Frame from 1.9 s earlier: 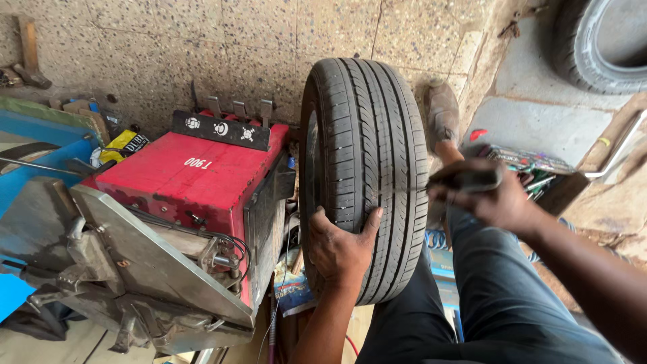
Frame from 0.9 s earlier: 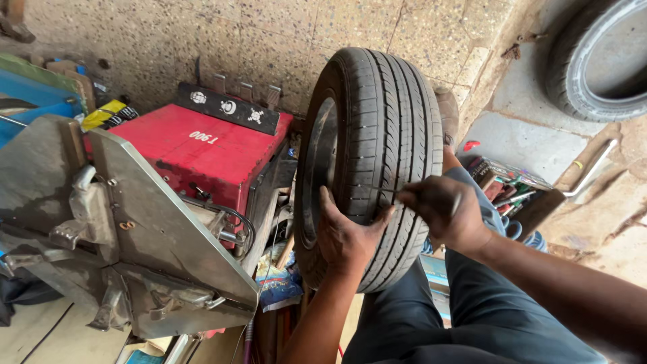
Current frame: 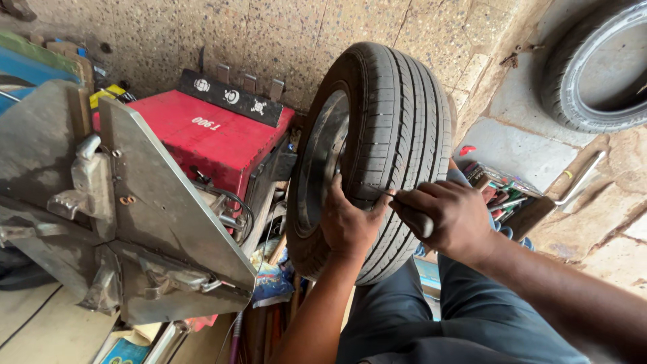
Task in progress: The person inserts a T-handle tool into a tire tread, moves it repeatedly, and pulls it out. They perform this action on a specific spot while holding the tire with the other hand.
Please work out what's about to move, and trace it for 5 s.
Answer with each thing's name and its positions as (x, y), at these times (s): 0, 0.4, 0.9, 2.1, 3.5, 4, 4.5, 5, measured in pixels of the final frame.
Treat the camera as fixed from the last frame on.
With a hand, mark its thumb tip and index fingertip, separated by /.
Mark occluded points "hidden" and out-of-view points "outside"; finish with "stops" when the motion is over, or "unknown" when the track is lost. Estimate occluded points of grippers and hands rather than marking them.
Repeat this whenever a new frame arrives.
car tire on metal rim: (369, 164) (365, 168) (368, 162) (383, 166) (375, 164) (374, 163) (374, 170) (403, 144)
dark-handled screwdriver-like tool: (400, 209) (408, 201) (406, 218) (448, 157) (432, 102) (419, 98) (456, 107) (494, 116)
left hand: (389, 193)/(335, 172) (385, 199)/(320, 177) (392, 200)/(330, 172) (399, 194)/(350, 169) (394, 202)/(355, 174) (388, 198)/(348, 169) (351, 100)/(335, 127) (369, 110)/(355, 117)
right hand: (404, 214)/(399, 196) (401, 204)/(407, 198) (409, 231)/(408, 214) (442, 159)/(447, 157) (426, 114)/(433, 106) (410, 99)/(419, 100) (418, 164)/(406, 161) (451, 162)/(429, 158)

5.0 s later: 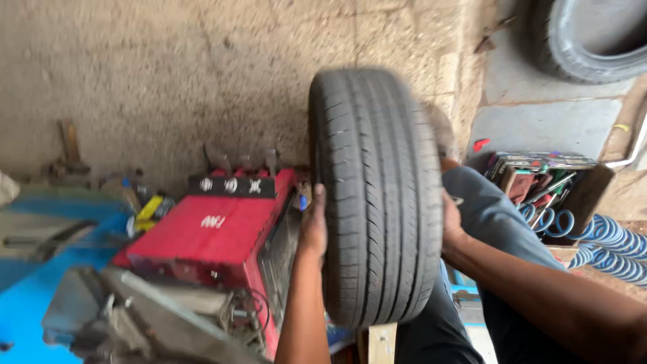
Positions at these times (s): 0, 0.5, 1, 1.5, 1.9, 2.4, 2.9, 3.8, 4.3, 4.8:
car tire on metal rim: (375, 196) (347, 183) (329, 196) (321, 204) (320, 208) (324, 207) (323, 198) (323, 184) (309, 172) (312, 181)
dark-handled screwdriver-like tool: (428, 167) (473, 165) (336, 194) (328, 210) (392, 251) (365, 251) (378, 220) (309, 186) (419, 224) (418, 216)
left hand: (317, 192)/(320, 188) (297, 230)/(285, 222) (301, 243)/(285, 234) (313, 250)/(296, 240) (318, 244)/(302, 235) (320, 243)/(304, 234) (328, 234)/(307, 227) (274, 214)/(264, 208) (257, 200)/(253, 200) (284, 178)/(230, 197)
right hand: (437, 191)/(413, 193) (461, 166)/(473, 146) (336, 208)/(330, 187) (338, 210)/(331, 196) (393, 265)/(387, 242) (363, 263)/(358, 244) (372, 232)/(380, 220) (302, 199)/(306, 192) (412, 226)/(415, 227) (417, 220)/(421, 205)

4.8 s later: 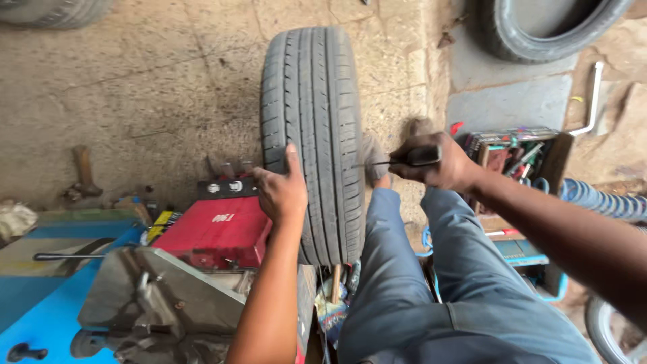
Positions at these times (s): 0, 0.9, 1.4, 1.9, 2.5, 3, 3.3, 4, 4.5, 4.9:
car tire on metal rim: (313, 146) (319, 148) (321, 141) (318, 148) (324, 150) stops
dark-handled screwdriver-like tool: (399, 161) (407, 157) (403, 144) (398, 170) (421, 157) (408, 157) (407, 149) (413, 150) (409, 149) (407, 138)
left hand: (291, 143)/(248, 164) (302, 155)/(269, 176) (308, 158)/(276, 176) (304, 170)/(270, 185) (309, 172)/(276, 186) (312, 175)/(270, 178) (317, 174)/(273, 180) (315, 176)/(274, 180) (317, 185)/(277, 187) (321, 187)/(278, 189)
right hand: (399, 163)/(401, 153) (398, 166)/(400, 164) (399, 156)/(404, 149) (391, 171)/(402, 176) (411, 161)/(416, 166) (407, 166)/(412, 157) (403, 151)/(416, 157) (404, 153)/(417, 162) (403, 159)/(407, 153) (401, 145)/(414, 149)

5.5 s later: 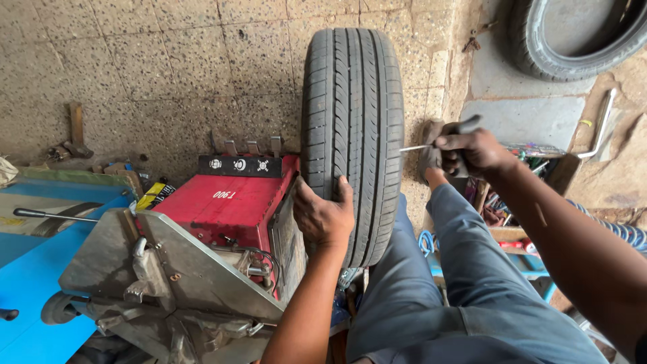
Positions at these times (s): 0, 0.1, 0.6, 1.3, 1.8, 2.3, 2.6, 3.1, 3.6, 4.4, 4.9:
car tire on metal rim: (352, 148) (353, 152) (358, 154) (355, 160) (356, 157) (359, 163) (362, 164) (358, 160) (352, 163) (354, 160) (350, 164)
dark-handled screwdriver-like tool: (442, 140) (458, 128) (379, 134) (405, 141) (408, 148) (428, 158) (446, 155) (416, 131) (395, 140) (396, 184) (390, 176)
left hand: (343, 179)/(297, 176) (346, 183)/(300, 179) (365, 192)/(316, 187) (384, 192)/(342, 201) (391, 190)/(348, 198) (395, 188)/(349, 195) (397, 186)/(351, 190) (393, 184)/(350, 192) (377, 180)/(337, 190) (378, 182)/(337, 182) (367, 180)/(325, 183)
right hand: (437, 142)/(441, 148) (438, 135)/(440, 140) (378, 142)/(382, 131) (405, 146)/(408, 154) (402, 157)/(406, 152) (423, 158)/(427, 164) (438, 157)/(443, 151) (412, 143)/(423, 140) (384, 144)/(391, 139) (396, 193)/(399, 180) (382, 172)/(394, 183)

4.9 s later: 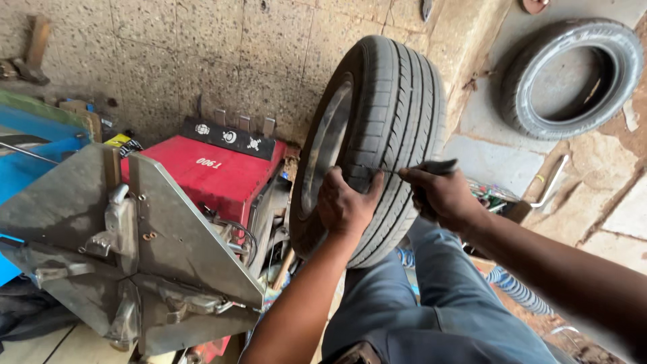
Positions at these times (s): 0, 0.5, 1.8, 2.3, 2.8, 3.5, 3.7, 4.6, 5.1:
car tire on metal rim: (368, 152) (369, 148) (365, 147) (383, 149) (390, 154) (385, 156) (395, 146) (436, 93) (428, 96)
dark-handled screwdriver-like tool: (408, 171) (406, 154) (405, 169) (455, 127) (451, 68) hidden hidden (454, 120) (438, 107)
left hand: (381, 170)/(338, 164) (381, 171)/(341, 159) (383, 176)/(339, 151) (384, 173)/(347, 150) (384, 179)/(349, 159) (380, 75)/(363, 95) (367, 106)/(359, 123) (413, 66)/(377, 68) (411, 68)/(376, 66)
right hand: (402, 165)/(409, 178) (397, 161)/(400, 165) (402, 166)/(406, 178) (446, 131)/(451, 119) (450, 75)/(456, 65) (429, 147)/(416, 143) (430, 167)/(417, 164) (438, 146)/(452, 112) (433, 122)/(443, 100)

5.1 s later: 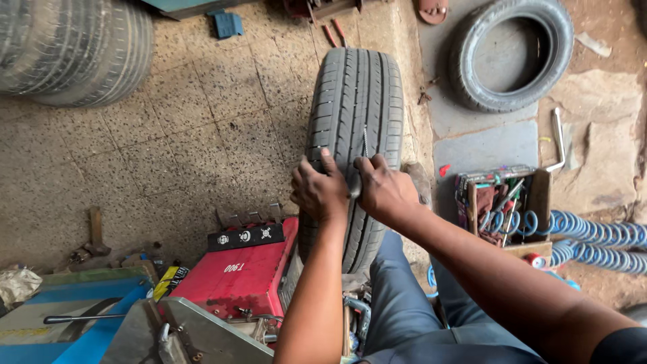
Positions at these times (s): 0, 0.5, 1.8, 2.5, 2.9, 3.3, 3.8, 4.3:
car tire on metal rim: (353, 161) (363, 164) (353, 170) (339, 173) (334, 178) (332, 181) (329, 190) (329, 192)
dark-handled screwdriver-like tool: (362, 167) (373, 161) (385, 156) (359, 119) (373, 111) (356, 126) (370, 124) (358, 127)
left hand: (326, 152)/(305, 158) (347, 153)/(318, 158) (350, 178)/(312, 176) (352, 190)/(306, 191) (349, 195)/(304, 198) (342, 201)/(299, 206) (342, 209)/(300, 212) (346, 215)/(303, 217)
right hand: (363, 180)/(363, 159) (374, 166)/(381, 144) (384, 165)/(381, 144) (365, 128)/(368, 121) (368, 108)/(366, 121) (355, 124)/(354, 135) (366, 128)/(363, 130) (358, 138)/(358, 128)

